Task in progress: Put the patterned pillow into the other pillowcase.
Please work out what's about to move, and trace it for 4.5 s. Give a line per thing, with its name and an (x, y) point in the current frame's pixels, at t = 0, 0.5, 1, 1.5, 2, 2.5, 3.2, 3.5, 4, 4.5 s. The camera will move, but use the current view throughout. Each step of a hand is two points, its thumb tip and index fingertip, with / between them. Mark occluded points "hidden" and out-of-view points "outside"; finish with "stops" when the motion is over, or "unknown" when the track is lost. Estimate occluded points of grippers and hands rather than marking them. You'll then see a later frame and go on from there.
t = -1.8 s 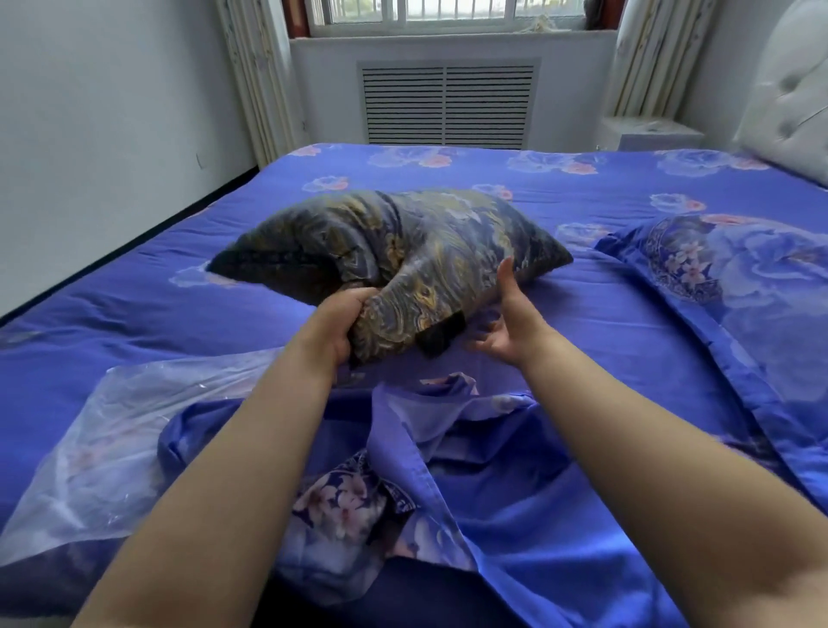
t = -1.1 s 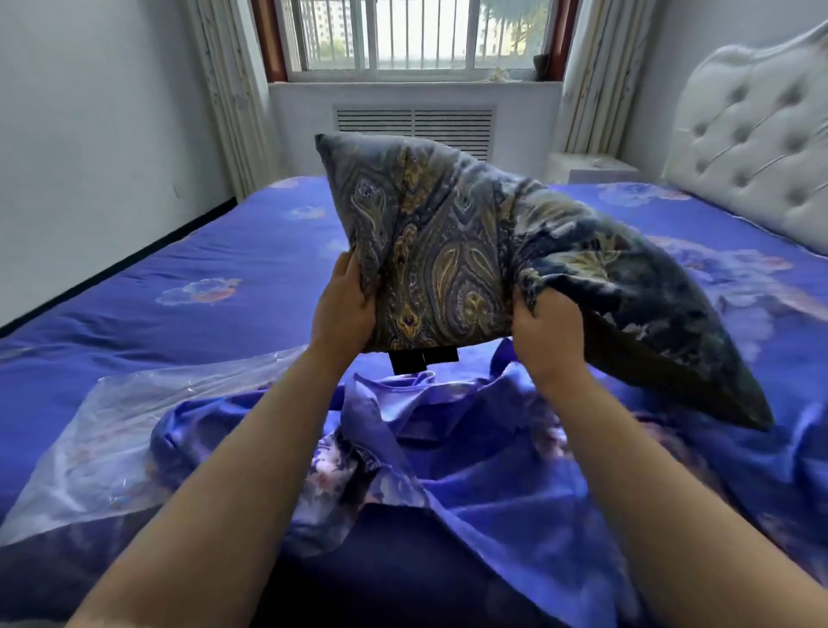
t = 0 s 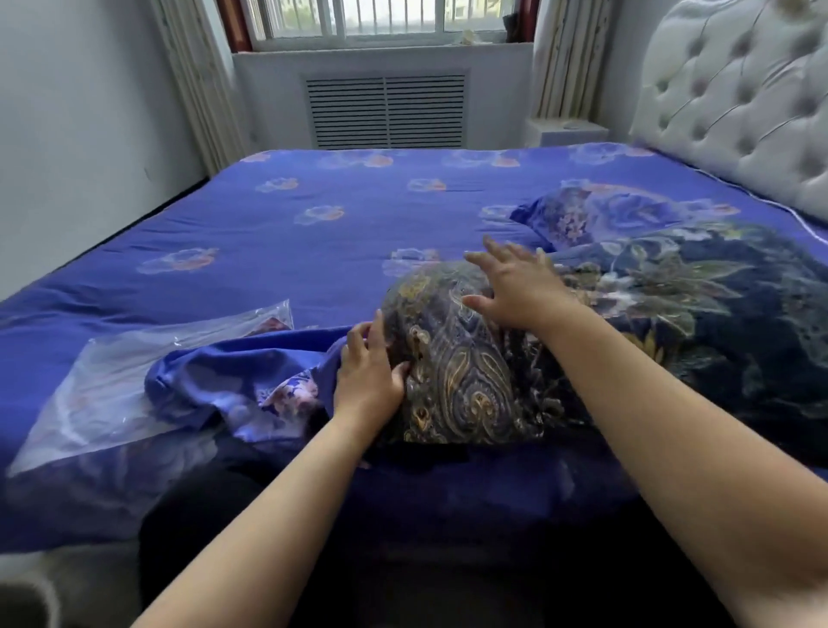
dark floral patterned pillow: (634, 317) (626, 319) (652, 318) (639, 298) (655, 331) (652, 321) (634, 352) (608, 415) (576, 451) (583, 504)
purple floral pillowcase: (304, 388) (304, 388) (304, 388) (304, 388) (304, 388) (304, 388) (281, 375) (261, 379) (238, 408) (264, 415)
left hand: (408, 360)/(383, 321) (440, 391)/(463, 322) (468, 337)/(481, 285) (474, 344)/(460, 329) (480, 361)/(483, 294) (473, 359)/(460, 335) (372, 346)/(336, 356) (336, 340)/(329, 354) (354, 344)/(354, 357) (277, 290)/(291, 295)
right hand: (463, 302)/(469, 263) (475, 304)/(492, 315) (465, 358)/(492, 314) (469, 360)/(470, 285) (474, 360)/(495, 319) (465, 381)/(463, 294) (473, 336)/(475, 329) (442, 329)/(455, 312) (439, 327)/(457, 321) (378, 411)/(353, 347)

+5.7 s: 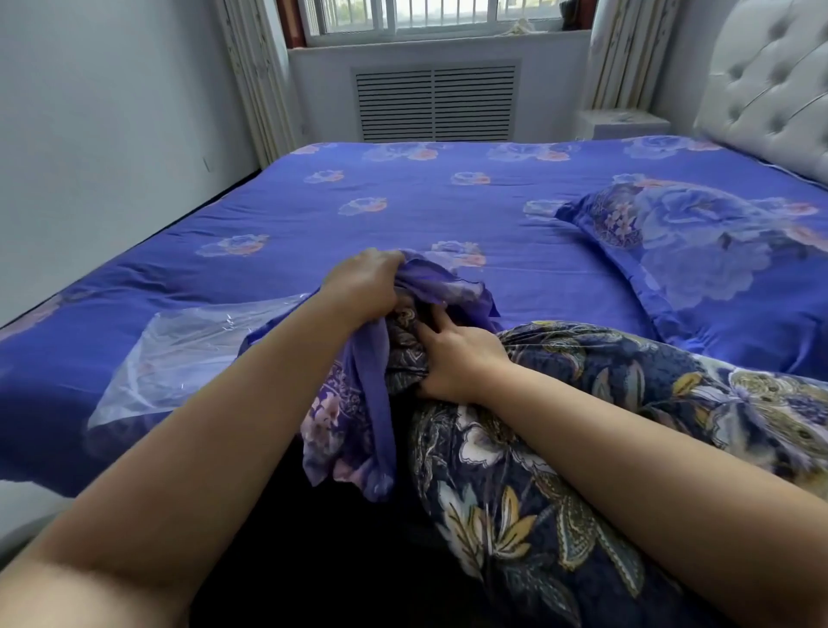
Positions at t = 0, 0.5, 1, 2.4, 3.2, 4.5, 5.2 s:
dark floral patterned pillow: (608, 499) (602, 492) (595, 488) (570, 455) (572, 453) (539, 467) (529, 473)
purple floral pillowcase: (356, 363) (368, 341) (359, 339) (357, 274) (387, 293) (385, 296) (371, 324)
left hand: (407, 291)/(397, 268) (435, 316)/(423, 301) (431, 313)/(426, 311) (341, 355)/(340, 358) (390, 372)/(385, 371) (362, 336)/(364, 317) (390, 282)/(418, 297)
right hand: (412, 385)/(407, 316) (416, 369)/(415, 328) (416, 364)/(416, 329) (439, 290)/(449, 232) (487, 288)/(500, 234) (429, 315)/(479, 247) (435, 327)/(450, 275)

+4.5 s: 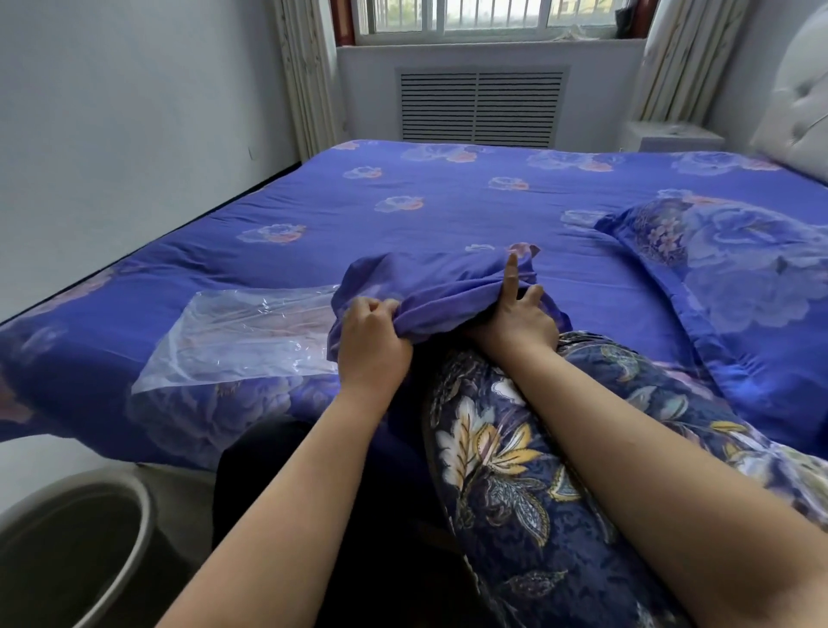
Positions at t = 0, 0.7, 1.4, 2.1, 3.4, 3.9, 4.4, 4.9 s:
dark floral patterned pillow: (563, 479) (553, 484) (559, 459) (566, 466) (550, 468) (548, 462) (550, 467) (544, 475)
purple floral pillowcase: (427, 291) (408, 320) (413, 302) (428, 312) (455, 306) (448, 314) (449, 313) (442, 305)
left hand: (396, 330)/(399, 312) (429, 279)/(455, 297) (460, 334)/(469, 348) (548, 298)/(526, 312) (489, 227)/(474, 241) (499, 236)/(494, 276) (489, 243)/(489, 247) (459, 211)/(458, 219)
right hand: (463, 316)/(519, 252) (468, 328)/(487, 277) (527, 288)/(508, 271) (548, 306)/(543, 303) (544, 309)/(527, 256) (533, 293)/(547, 238) (534, 299)/(544, 239) (520, 307)/(503, 296)

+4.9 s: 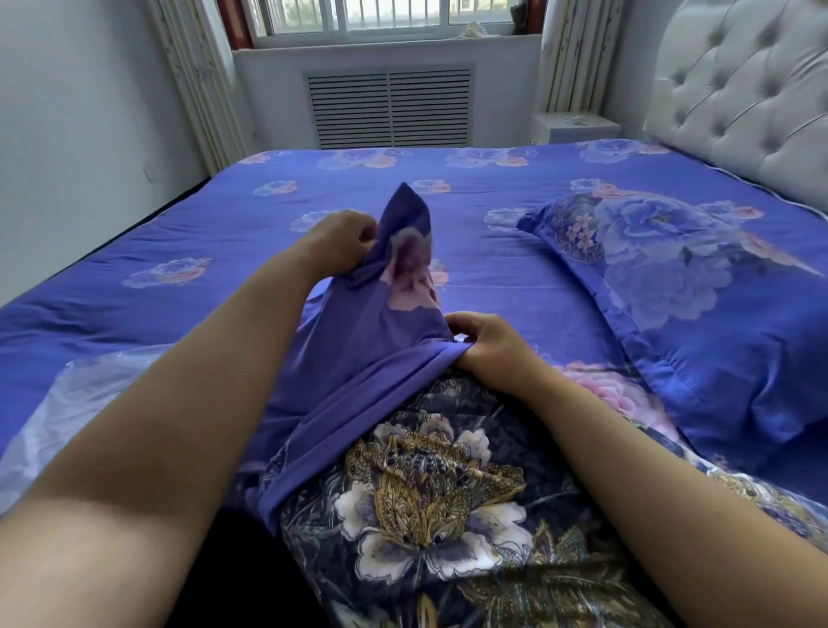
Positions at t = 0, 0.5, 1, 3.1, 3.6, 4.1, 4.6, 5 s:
dark floral patterned pillow: (492, 544) (494, 537) (504, 516) (538, 443) (482, 359) (468, 362) (482, 355) (491, 339)
purple floral pillowcase: (356, 356) (358, 352) (359, 364) (325, 339) (303, 366) (296, 374) (297, 348) (359, 375)
left hand: (363, 243)/(362, 252) (364, 251)/(353, 277) (369, 279)/(366, 304) (260, 342)/(273, 350) (237, 395)/(219, 415) (250, 430)/(241, 457) (194, 318)/(206, 340) (176, 383)/(179, 391)
right hand: (441, 351)/(422, 339) (462, 349)/(429, 335) (473, 320)/(456, 303) (450, 301)/(450, 300) (374, 353)/(380, 334) (334, 445)/(369, 436) (393, 391)/(397, 404) (554, 379)/(563, 386)

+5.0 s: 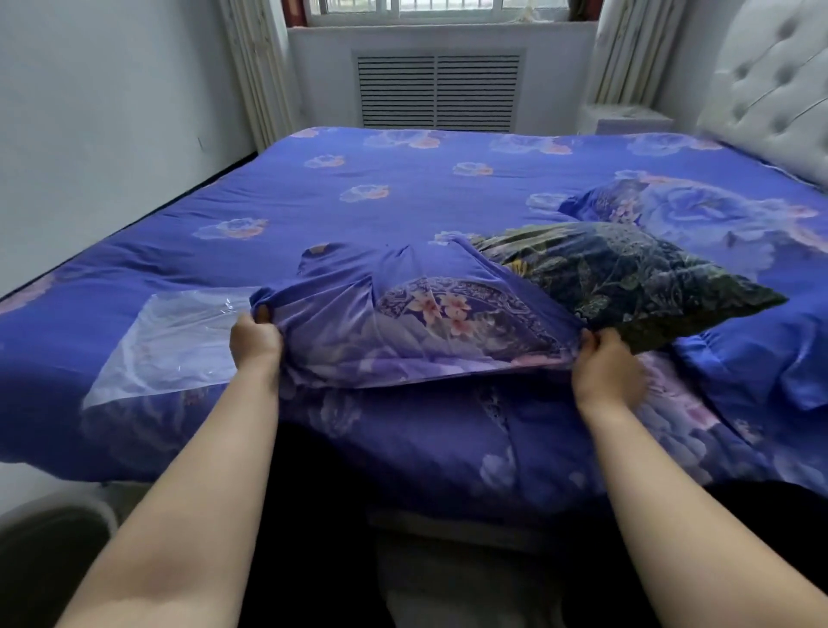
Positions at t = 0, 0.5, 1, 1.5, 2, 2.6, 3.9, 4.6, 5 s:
dark floral patterned pillow: (537, 291) (544, 303) (553, 313) (552, 325) (546, 322) (548, 312) (553, 343) (548, 334) (546, 345)
purple floral pillowcase: (414, 315) (406, 324) (408, 327) (415, 332) (413, 327) (415, 332) (424, 357) (436, 350) (439, 363)
left hand: (259, 307)/(258, 317) (262, 317)/(263, 328) (270, 333)/(274, 346) (260, 345)/(255, 372) (280, 330)/(283, 348) (243, 333)/(253, 344) (385, 294)/(373, 280) (416, 278)/(405, 281) (415, 247)/(384, 247)
right hand: (591, 332)/(598, 341) (468, 268)/(490, 279) (517, 277)/(547, 281) (557, 310)/(569, 329) (548, 351)/(542, 358) (561, 333)/(582, 352) (479, 269)/(509, 269) (463, 257)/(493, 269) (486, 262)/(496, 276)

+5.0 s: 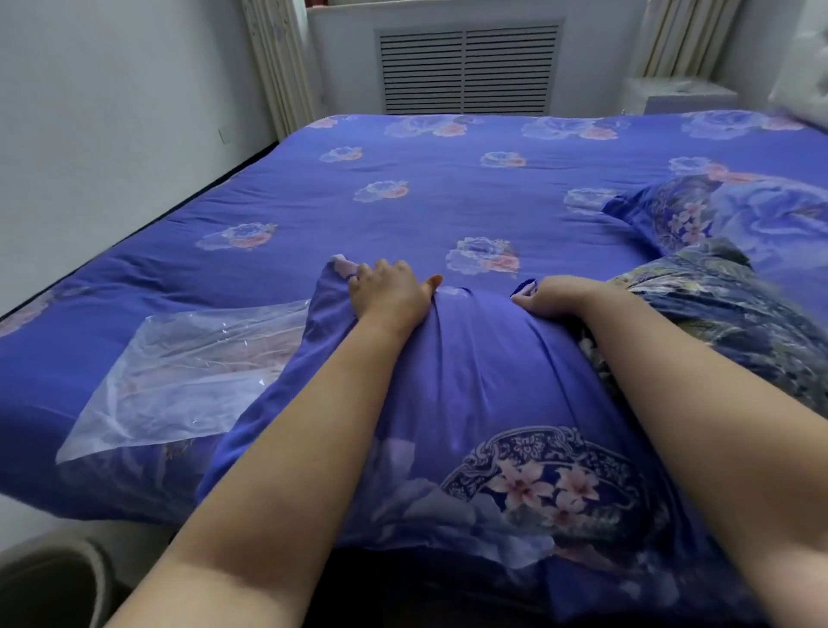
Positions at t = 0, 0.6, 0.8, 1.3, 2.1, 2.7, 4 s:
dark floral patterned pillow: (595, 408) (600, 411) (604, 409) (597, 405) (571, 411) (570, 412) (579, 422)
purple floral pillowcase: (459, 421) (463, 430) (459, 430) (450, 430) (430, 444) (429, 445) (414, 456)
left hand: (432, 277)/(395, 274) (374, 237)/(329, 225) (305, 242)/(308, 276) (353, 262)/(354, 307) (331, 277)/(329, 294) (330, 276)/(331, 294) (306, 326)/(324, 316)
right hand: (519, 295)/(531, 315) (528, 295)/(550, 290) (527, 295)/(546, 270) (529, 280)/(527, 266) (356, 257)/(393, 283) (359, 263)/(393, 281) (372, 270)/(390, 274)

